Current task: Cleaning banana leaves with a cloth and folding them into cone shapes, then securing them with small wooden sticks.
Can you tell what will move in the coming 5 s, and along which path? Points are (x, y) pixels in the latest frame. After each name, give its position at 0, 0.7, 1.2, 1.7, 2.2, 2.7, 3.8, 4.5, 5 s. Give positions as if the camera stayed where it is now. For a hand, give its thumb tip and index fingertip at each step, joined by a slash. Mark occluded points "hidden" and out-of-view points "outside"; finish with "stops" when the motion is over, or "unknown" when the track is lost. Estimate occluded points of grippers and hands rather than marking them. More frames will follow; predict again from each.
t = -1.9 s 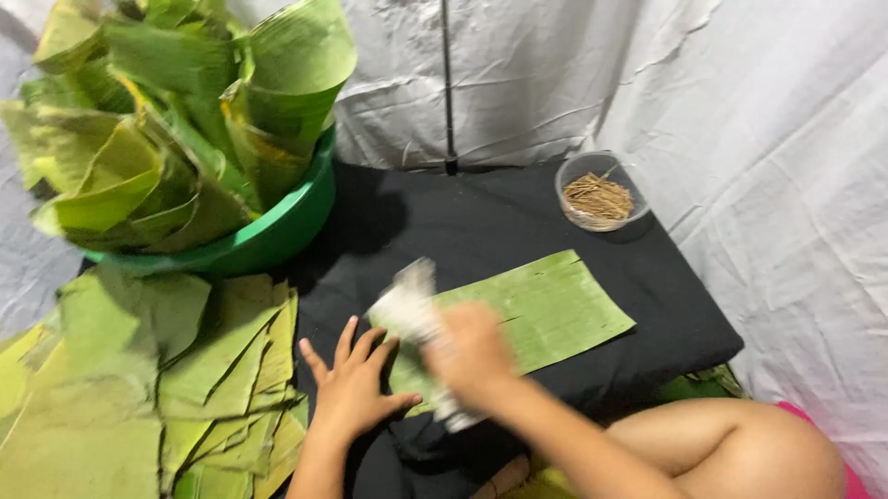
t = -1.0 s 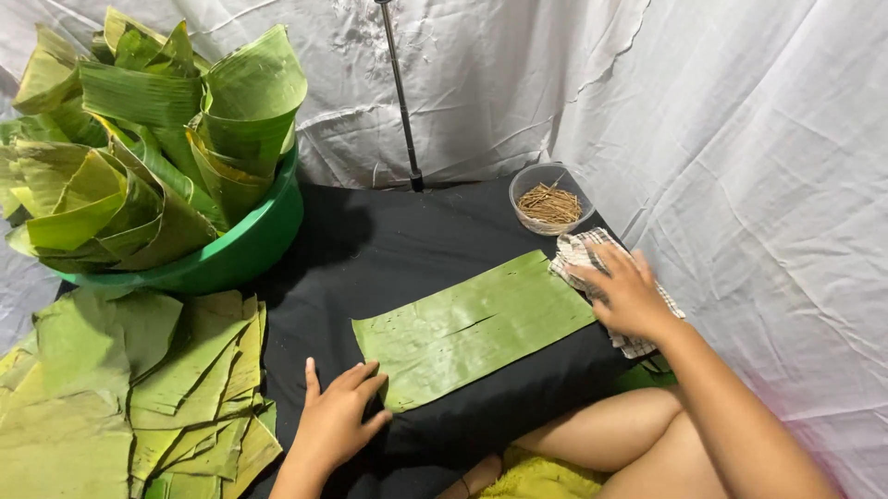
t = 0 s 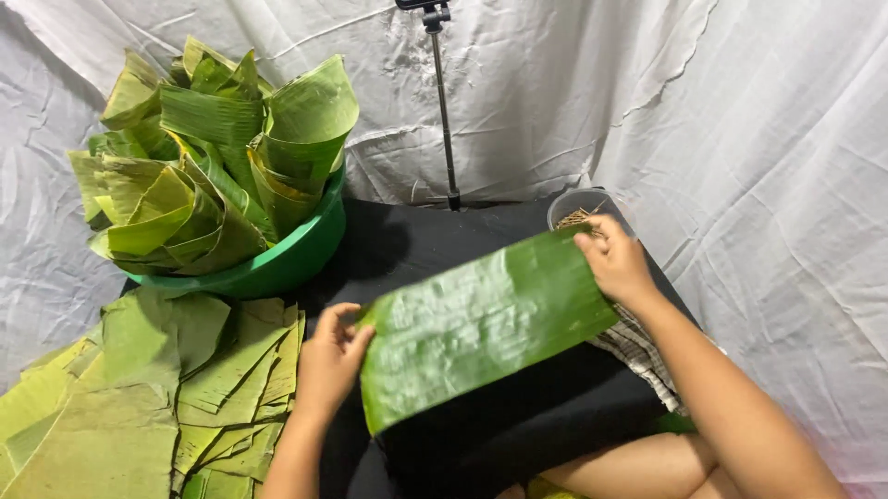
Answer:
checkered cloth: (641, 352) (688, 304) (390, 360) (611, 304) (651, 308) stops
long banana leaf piece: (483, 322) (485, 346) (491, 333) (486, 349) (483, 336) (482, 331) (483, 372) (514, 372) (492, 391)
left hand: (368, 335)/(356, 312) (391, 419)/(383, 374) (390, 416)/(374, 370) (390, 425)/(393, 379) (396, 418)/(400, 401) (350, 332)/(359, 324) (436, 395)/(440, 403) (492, 435)/(502, 372) (473, 430)/(494, 422)
right hand: (582, 240)/(586, 225) (716, 280)/(713, 255) (382, 385)/(374, 342) (616, 303)/(598, 279) (586, 354)/(562, 314) (602, 276)/(586, 257) (540, 358)/(544, 353) (548, 380)/(512, 367) (539, 437)/(509, 396)

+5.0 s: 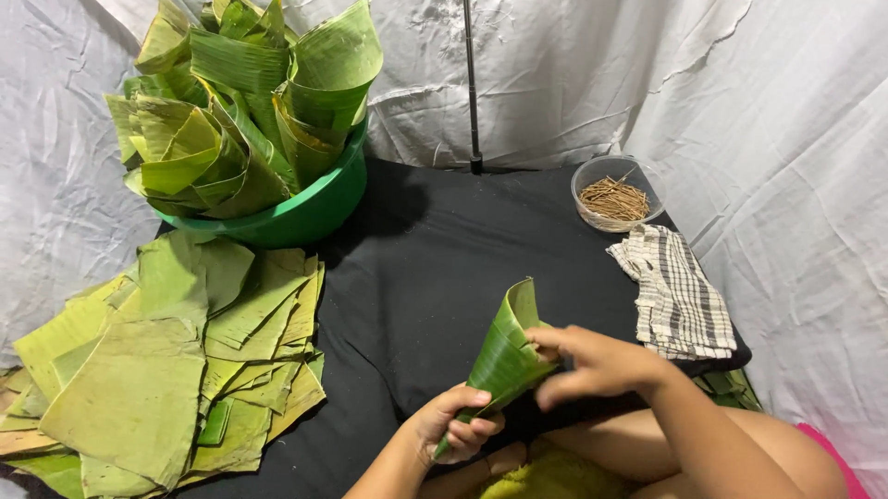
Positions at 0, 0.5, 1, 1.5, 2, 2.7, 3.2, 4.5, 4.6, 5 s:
long banana leaf piece: (502, 360) (510, 343) (494, 328) (521, 323) (546, 301) (532, 203) (544, 217) (541, 210) stops
left hand: (481, 397)/(502, 392) (497, 380)/(467, 332) (507, 371)/(491, 362) (528, 336)/(523, 327) (547, 319)/(545, 306) (538, 219)/(533, 219) (554, 230)/(554, 236) (556, 231)/(553, 233) (556, 230)/(553, 236) (555, 231)/(554, 224)
right hand: (545, 406)/(519, 365) (524, 359)/(510, 352) (520, 362)/(505, 342) (569, 345)/(555, 325) (593, 327)/(586, 303) (644, 222)/(635, 215) (598, 233)/(588, 230) (556, 218)/(552, 210) (556, 219)/(551, 211) (557, 210)/(555, 204)

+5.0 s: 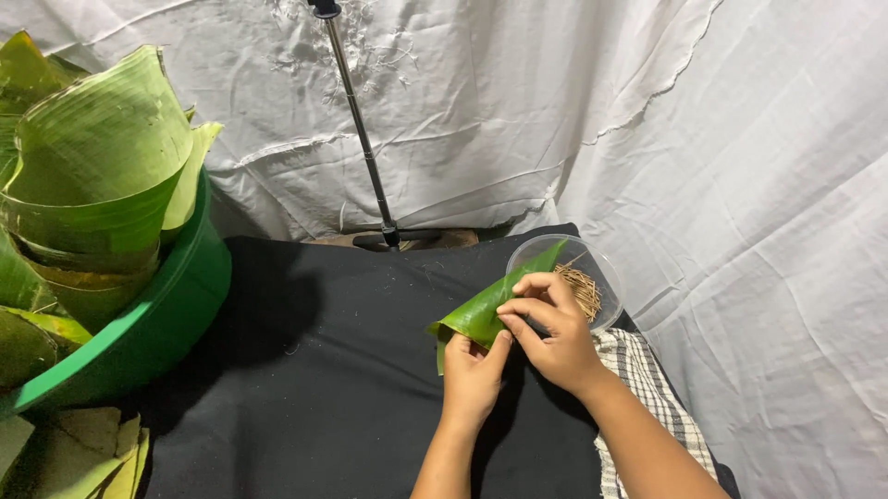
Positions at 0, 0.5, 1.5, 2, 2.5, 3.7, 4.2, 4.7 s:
small wooden stick: hidden hidden hidden hidden hidden (519, 304) (497, 318) (496, 323)
left hand: (504, 338)/(502, 325) (505, 335)/(505, 328) (492, 333)/(485, 320) (493, 334)/(483, 319) (483, 331)/(471, 319) (491, 331)/(481, 317) stops
right hand: (505, 319)/(502, 312) (517, 313)/(514, 305) (522, 313)/(519, 304) (514, 315)/(514, 305) (573, 297)/(573, 298) (534, 306)/(531, 296) (507, 325)/(509, 318) (502, 326)/(507, 320)

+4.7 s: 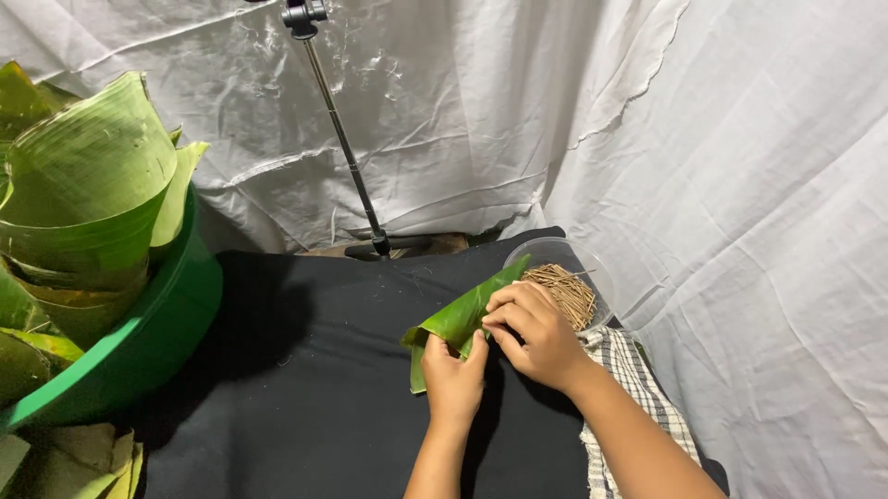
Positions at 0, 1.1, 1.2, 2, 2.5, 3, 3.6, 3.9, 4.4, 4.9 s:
long banana leaf piece: (462, 313) (471, 310) (473, 312) (483, 312) (489, 305) (474, 328) (360, 490) outside outside outside
left hand: (480, 337)/(469, 327) (485, 334)/(479, 326) (490, 335)/(486, 329) (489, 340)/(491, 330) (467, 335)/(474, 317) (442, 335)/(451, 321) outside/(334, 421) outside/(272, 462) outside outside
right hand: (488, 331)/(492, 325) (499, 319)/(496, 313) (504, 313)/(501, 308) (510, 307)/(506, 307) (531, 287)/(541, 245) (516, 321)/(523, 302) (469, 497)/(465, 471) outside/(431, 470) outside outside/(315, 423)

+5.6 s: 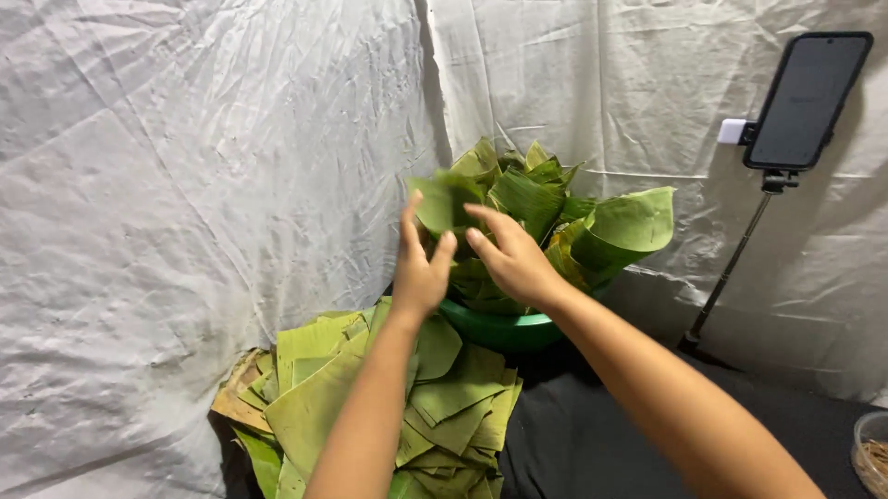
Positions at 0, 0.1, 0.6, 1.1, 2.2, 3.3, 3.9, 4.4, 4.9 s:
long banana leaf piece: (447, 208) (454, 234) (465, 249) stops
squarish banana leaf piece: hidden hidden hidden hidden (403, 467) outside outside (666, 493) (676, 497)
left hand: (455, 230)/(418, 190) (472, 257)/(447, 237) (465, 295)/(429, 251) (445, 491)/(429, 448) (410, 472)/(399, 467) outside outside outside/(608, 495) outside
right hand: (468, 234)/(463, 206) (486, 251)/(493, 218) (495, 307)/(501, 243) (480, 465)/(464, 438) (459, 458)/(445, 447) outside outside outside outside

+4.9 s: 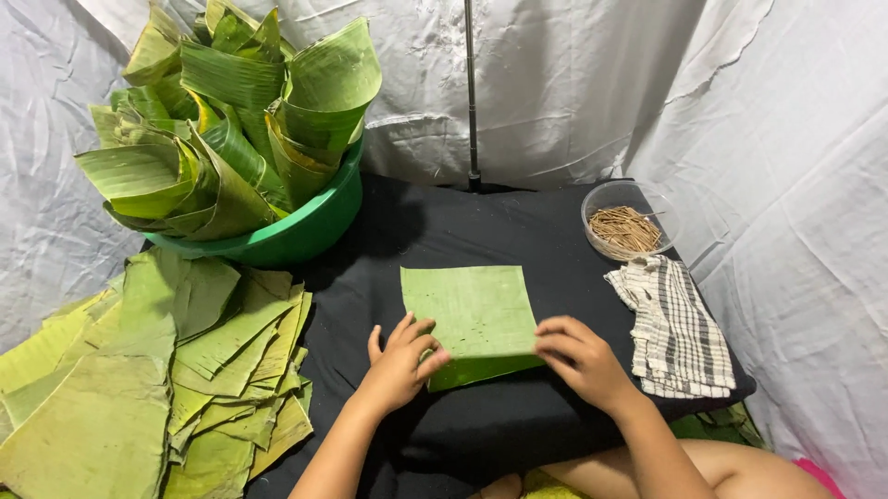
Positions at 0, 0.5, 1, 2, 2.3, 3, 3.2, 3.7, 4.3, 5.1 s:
checkered cloth: (673, 327) (673, 327) (657, 298) (419, 284) (504, 267) (520, 320) (598, 330) (690, 330) (690, 330) (686, 320)
squarish banana leaf piece: (470, 323) (475, 322) (479, 321) (503, 315) (470, 326) (464, 323) (478, 326) (475, 321) (500, 314) (496, 344)
left hand: (449, 356)/(439, 359) (447, 348)/(434, 309) (447, 378)/(418, 320) (452, 382)/(415, 312) (451, 386)/(413, 316) (447, 385)/(416, 321) (443, 381)/(418, 321) (466, 403)/(466, 369) (437, 356)/(441, 355) (445, 389)/(434, 358)
right hand: (544, 356)/(538, 350) (563, 379)/(554, 374) (653, 322)/(663, 304) (417, 296)/(422, 265) (502, 263)/(505, 243) (526, 322)/(514, 291) (610, 315)/(582, 295) (584, 361)/(543, 340) (565, 263)/(562, 253) (657, 313)/(643, 280)

